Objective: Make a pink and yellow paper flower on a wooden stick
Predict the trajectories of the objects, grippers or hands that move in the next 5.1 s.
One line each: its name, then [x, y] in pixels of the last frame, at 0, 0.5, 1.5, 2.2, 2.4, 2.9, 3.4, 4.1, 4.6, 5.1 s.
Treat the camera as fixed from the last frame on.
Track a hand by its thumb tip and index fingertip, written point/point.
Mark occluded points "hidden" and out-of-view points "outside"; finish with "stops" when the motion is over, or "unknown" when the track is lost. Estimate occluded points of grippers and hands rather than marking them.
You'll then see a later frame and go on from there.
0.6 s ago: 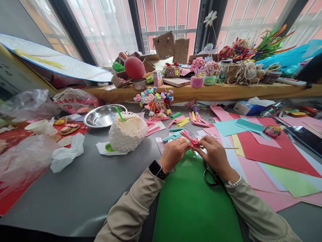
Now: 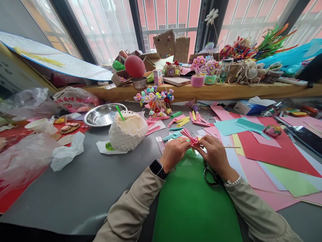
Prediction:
thin wooden stick: [209, 147] [213, 146] [212, 147] [210, 146] [209, 146] [192, 141] [189, 146] [189, 146] [189, 145] [195, 142]
left hand: [192, 147]/[190, 146] [192, 147]/[191, 145] [191, 147]/[189, 146] [191, 147]/[189, 147] [192, 147]/[189, 147] [176, 129]/[181, 130] [191, 141]/[190, 139] stops

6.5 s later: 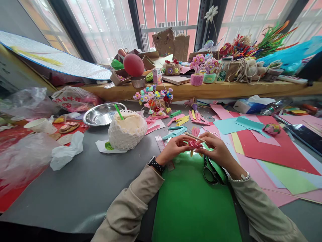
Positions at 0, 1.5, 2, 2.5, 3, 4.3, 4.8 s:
pink and yellow paper flower: [194, 143] [193, 145] [194, 149] [190, 137] [187, 134] [193, 144] [193, 146]
thin wooden stick: [197, 138] [209, 130] [216, 139] [224, 149] [234, 161] stops
left hand: [194, 149]/[195, 141] [193, 149]/[189, 148] [195, 148]/[192, 151] [187, 137]/[187, 132] [188, 139]/[184, 124] [196, 147]/[195, 138] [195, 146]/[194, 140]
right hand: [196, 149]/[195, 145] [209, 135]/[203, 136] [205, 136]/[199, 132] [201, 140]/[206, 136] [197, 142]/[196, 139] [197, 141]/[196, 140] [196, 143]/[196, 145]

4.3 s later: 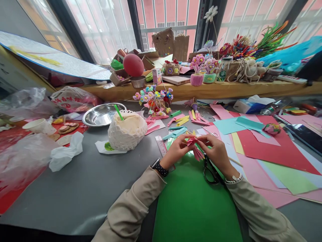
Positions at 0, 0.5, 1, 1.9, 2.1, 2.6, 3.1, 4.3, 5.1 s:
pink and yellow paper flower: [194, 145] [194, 146] [194, 146] [187, 141] [187, 142] [187, 143] [193, 136] [197, 143] [197, 151]
left hand: [196, 147]/[196, 138] [196, 147]/[194, 140] [196, 148]/[195, 140] [193, 145]/[184, 128] [193, 146]/[185, 127] [193, 149]/[188, 128] [191, 145]/[181, 124] [192, 145]/[194, 137] [198, 151]/[198, 150]
right hand: [198, 141]/[197, 140] [197, 143]/[196, 146] [197, 144]/[196, 145] [192, 148]/[192, 153] [192, 149]/[192, 153] [194, 150]/[194, 152] [197, 142]/[195, 147] [199, 144]/[196, 157] [198, 145]/[198, 141]

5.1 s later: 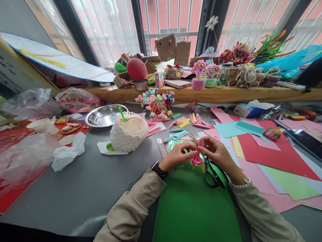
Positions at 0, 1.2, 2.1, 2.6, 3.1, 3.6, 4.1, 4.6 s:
pink and yellow paper flower: [197, 153] [194, 154] [193, 154] [193, 159] [194, 161] stops
left hand: [199, 153]/[199, 153] [198, 151]/[193, 148] [196, 150]/[193, 145] [198, 153]/[194, 149] [198, 156]/[195, 151] [198, 156]/[194, 150] stops

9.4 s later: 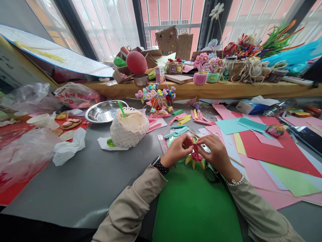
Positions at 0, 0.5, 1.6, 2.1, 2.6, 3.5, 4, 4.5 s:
pink and yellow paper flower: [195, 154] [196, 149] [193, 143] [193, 143] [193, 143] stops
left hand: [195, 147]/[192, 145] [198, 144]/[200, 143] [197, 144]/[201, 138] [197, 145]/[199, 142] [197, 143]/[199, 138] [197, 142]/[198, 136] stops
right hand: [198, 146]/[197, 146] [203, 141]/[202, 140] [203, 138]/[200, 134] [202, 139]/[200, 136] [202, 139]/[200, 136] [201, 140]/[199, 134] [201, 140]/[198, 137] [202, 141]/[197, 138]

